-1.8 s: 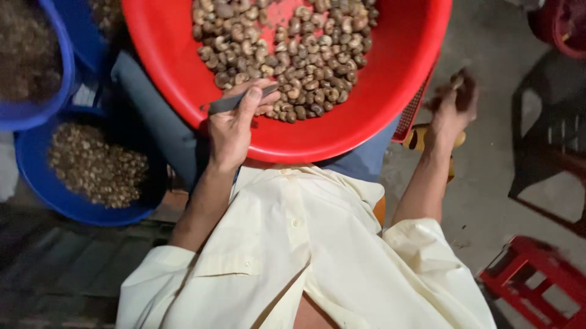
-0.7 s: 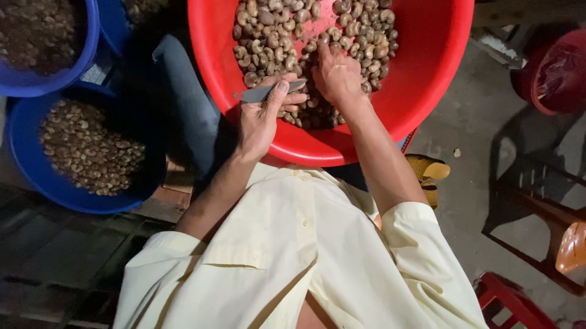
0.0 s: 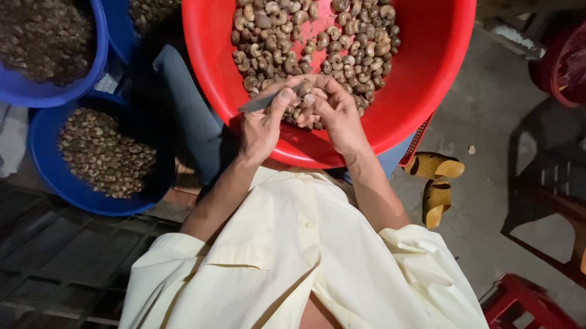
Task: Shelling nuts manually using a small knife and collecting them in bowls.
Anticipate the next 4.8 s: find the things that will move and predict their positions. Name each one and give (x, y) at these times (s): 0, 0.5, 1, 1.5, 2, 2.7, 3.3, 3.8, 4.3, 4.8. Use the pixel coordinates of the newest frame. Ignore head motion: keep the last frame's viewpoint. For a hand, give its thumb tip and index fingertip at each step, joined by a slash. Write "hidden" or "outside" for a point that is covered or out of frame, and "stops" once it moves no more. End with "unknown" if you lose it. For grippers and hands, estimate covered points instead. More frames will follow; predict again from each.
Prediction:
small grey knife: (269, 100) (270, 103) (270, 102) (276, 101) (271, 97) (281, 105) (280, 105) (278, 104) (279, 106) (276, 99)
left hand: (288, 93)/(298, 83) (290, 94)/(300, 84) (289, 94)/(299, 87) (297, 96)/(306, 88) (291, 91)/(302, 82) (305, 98)/(311, 89) (299, 98)/(310, 86) (297, 98)/(308, 87) (299, 99)/(309, 89) (289, 93)/(302, 81)
right hand: (310, 98)/(306, 80) (315, 99)/(308, 75) (310, 103)/(308, 76) (310, 101)/(313, 75) (301, 102)/(310, 77) (304, 103)/(311, 78) (320, 97)/(310, 76) stops

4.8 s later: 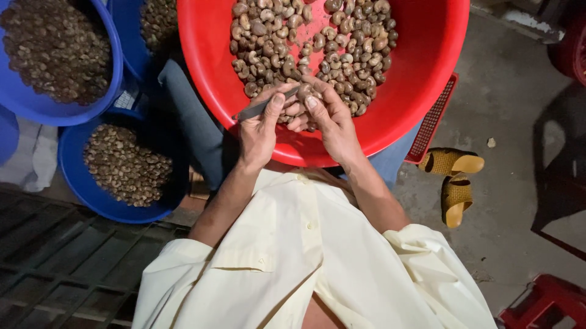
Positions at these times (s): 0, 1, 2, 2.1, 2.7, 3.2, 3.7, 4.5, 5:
brown cashew nut: (307, 91) (307, 93) (308, 94) (308, 94) (312, 94) (487, 70) hidden hidden hidden
left hand: (279, 98)/(291, 86) (284, 99)/(295, 89) (284, 100)/(296, 92) (284, 98)/(295, 90) (283, 99)/(293, 90) (279, 103)/(291, 93) (282, 104)/(293, 96) (284, 108)/(292, 96) (286, 108)/(294, 95)
right hand: (312, 98)/(305, 76) (308, 102)/(306, 77) (307, 104)/(306, 81) (306, 104)/(305, 81) (312, 104)/(309, 83) (479, 71)/(497, 56) (423, 105)/(433, 111) (304, 62)/(310, 49) (319, 50)/(323, 43)

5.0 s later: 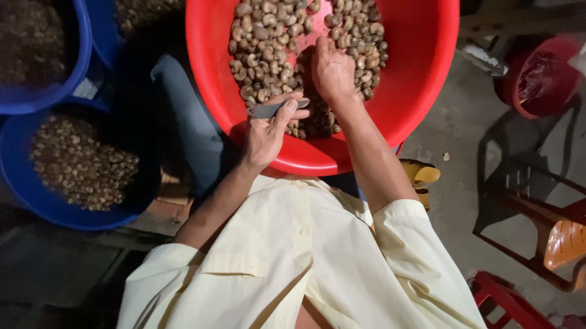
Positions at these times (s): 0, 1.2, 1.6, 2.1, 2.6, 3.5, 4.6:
small grey knife: (277, 109) (284, 103) (281, 104) (289, 106) stops
left hand: (290, 107)/(298, 95) (297, 100)/(306, 93) (296, 97)/(304, 89) (304, 99)/(312, 93) stops
right hand: (319, 51)/(323, 44) (312, 67)/(320, 54) (317, 70)/(323, 66) (314, 107)/(312, 94) (317, 106)/(316, 88) (310, 109)/(315, 88) (317, 110)/(323, 90)

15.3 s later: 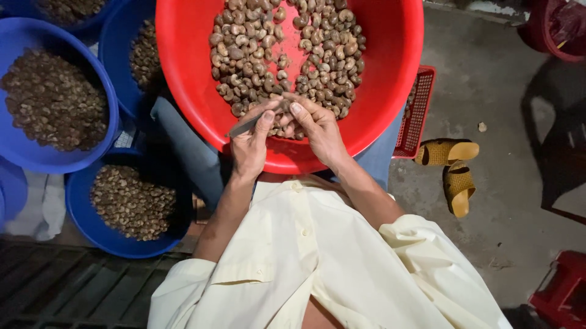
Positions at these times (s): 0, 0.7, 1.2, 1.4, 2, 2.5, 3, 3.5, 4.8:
small grey knife: (254, 122) (253, 120) (250, 121) (252, 121) (252, 119) (242, 120) (237, 145) (195, 149) (262, 117)
brown cashew nut: (287, 106) (288, 106) (286, 109) (287, 109) (412, 84) hidden hidden hidden hidden
left hand: (269, 114)/(275, 105) (271, 114)/(278, 106) (267, 114)/(275, 105) (267, 115)/(275, 105) (267, 114)/(276, 104) (258, 114)/(262, 102) (253, 135)/(251, 123) (204, 140)/(209, 129) (281, 112)/(284, 106)
right hand: (296, 106)/(286, 94) (288, 112)/(281, 92) (287, 114)/(279, 95) (288, 115)/(279, 96) (399, 91)/(411, 69) (425, 108)/(432, 99) (343, 67)/(340, 47) (261, 83)/(255, 73) (291, 119)/(290, 98)

